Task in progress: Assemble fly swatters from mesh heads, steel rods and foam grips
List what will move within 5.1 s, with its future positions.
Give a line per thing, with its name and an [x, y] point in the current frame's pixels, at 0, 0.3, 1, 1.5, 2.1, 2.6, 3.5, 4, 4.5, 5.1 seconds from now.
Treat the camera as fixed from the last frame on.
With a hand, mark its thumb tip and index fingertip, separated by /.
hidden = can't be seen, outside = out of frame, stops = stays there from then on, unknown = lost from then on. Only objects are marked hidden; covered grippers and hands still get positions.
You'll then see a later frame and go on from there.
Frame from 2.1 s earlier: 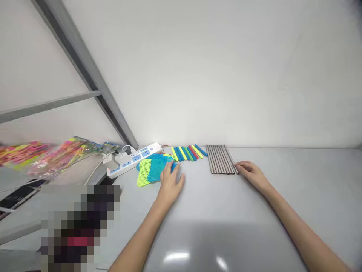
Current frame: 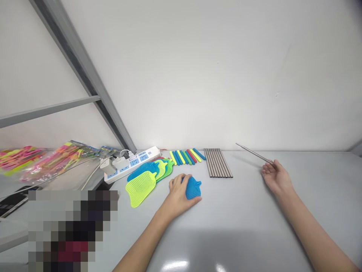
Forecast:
blue mesh swatter head: [187, 187] [186, 197] [188, 201] [190, 203] [190, 205] [189, 207] [186, 212] [186, 215] [185, 217] [181, 213]
steel rod: [256, 154] [253, 163] [244, 166] [227, 176] [224, 178] [222, 179] [220, 181] [219, 183] [218, 184] [214, 184]
left hand: [198, 198]/[194, 177] [201, 198]/[196, 180] [198, 187]/[196, 182] [201, 192]/[203, 187] [201, 192]/[203, 188] [201, 192]/[204, 189] [201, 195]/[202, 195] [202, 197]/[202, 198] [200, 197]/[201, 200] [196, 194]/[198, 200]
right hand: [274, 161]/[270, 162] [271, 161]/[266, 162] [259, 161]/[253, 162] [244, 164]/[235, 167] [242, 165]/[234, 168] [241, 166]/[232, 168] [239, 166]/[230, 169] [238, 168]/[230, 172] [236, 168]/[229, 174] [233, 170]/[226, 175]

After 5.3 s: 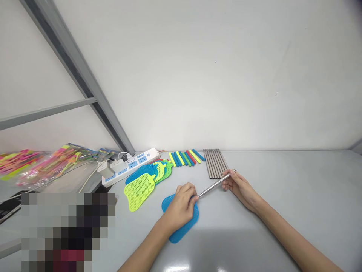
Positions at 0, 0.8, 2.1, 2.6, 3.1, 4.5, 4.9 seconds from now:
blue mesh swatter head: [180, 217] [196, 198] [198, 204] [200, 214] [200, 219] [201, 211] [201, 210]
steel rod: [214, 187] [232, 177] [238, 183] [239, 184] [239, 187] [242, 185] [243, 185]
left hand: [196, 196]/[198, 202] [190, 184]/[184, 171] [195, 188]/[202, 188] [196, 194]/[204, 197] [195, 196]/[201, 199] [194, 192]/[205, 194] [193, 189]/[203, 192]
right hand: [233, 171]/[225, 175] [251, 166]/[243, 169] [243, 167]/[245, 178] [243, 168]/[245, 180] [239, 171]/[242, 186] [242, 170]/[242, 185] [238, 173]/[238, 187]

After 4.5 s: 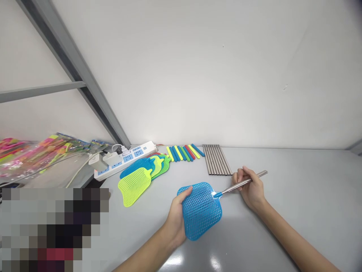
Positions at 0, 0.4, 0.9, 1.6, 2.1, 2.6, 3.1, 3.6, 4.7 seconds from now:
left hand: [193, 189]/[204, 191] [192, 187]/[202, 190] [191, 186]/[203, 189] [190, 185]/[202, 188] [190, 185]/[203, 187] [190, 185]/[202, 187] [187, 183]/[205, 184] [188, 184]/[207, 185] [187, 183]/[200, 186]
right hand: [244, 168]/[243, 183] [239, 170]/[239, 185] [240, 171]/[238, 185] [237, 170]/[233, 185] [236, 169]/[232, 186] [236, 169]/[231, 184] [235, 170]/[231, 185] [235, 170]/[231, 185] [232, 175]/[237, 199]

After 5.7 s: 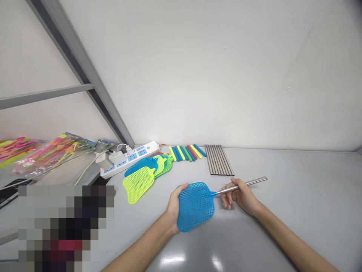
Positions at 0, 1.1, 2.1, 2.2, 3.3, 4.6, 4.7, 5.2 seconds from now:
blue mesh swatter head: [196, 206] [193, 192] [186, 183] [186, 183] [186, 187] [178, 165] [180, 166] [185, 164]
steel rod: [242, 186] [248, 189] [241, 218] [241, 217] [243, 215] [200, 226] stops
left hand: [189, 184]/[201, 189] [178, 173]/[194, 179] [199, 189]/[208, 185] [201, 193]/[210, 187] unknown
right hand: [230, 179]/[232, 202] [226, 180]/[221, 198] [220, 193]/[213, 215] [220, 193]/[213, 215] [219, 193]/[221, 220] [199, 229]/[202, 245] [199, 228]/[201, 243] [198, 228]/[202, 240]

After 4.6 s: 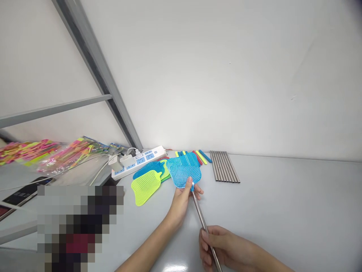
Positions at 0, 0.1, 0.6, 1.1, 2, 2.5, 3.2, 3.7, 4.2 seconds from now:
blue mesh swatter head: [185, 169] [187, 169] [191, 168] [192, 168] [192, 168] [192, 168] [188, 169] stops
left hand: [192, 181]/[199, 189] [194, 181]/[202, 190] [198, 183]/[210, 189] [200, 184]/[213, 197] [198, 184]/[213, 197] [198, 185]/[211, 195] [198, 188]/[209, 195] stops
right hand: [205, 233]/[208, 250] [204, 232]/[206, 247] [203, 232]/[207, 245] [203, 234]/[207, 248] [203, 236]/[207, 248] [203, 240]/[208, 248] [202, 243]/[205, 252] stops

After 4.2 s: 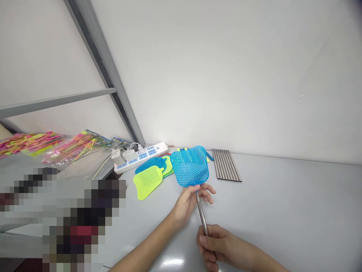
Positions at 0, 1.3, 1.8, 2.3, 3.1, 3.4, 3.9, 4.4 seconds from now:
left hand: [199, 185]/[213, 192] [198, 186]/[211, 191] [197, 186]/[210, 191] [200, 185]/[210, 191] [200, 183]/[201, 185] [200, 183]/[195, 179] [199, 182]/[189, 171] [199, 184]/[185, 171]
right hand: [203, 240]/[205, 249] [203, 241]/[205, 250] [203, 240]/[205, 250] [205, 239]/[206, 247] [205, 232]/[204, 243] stops

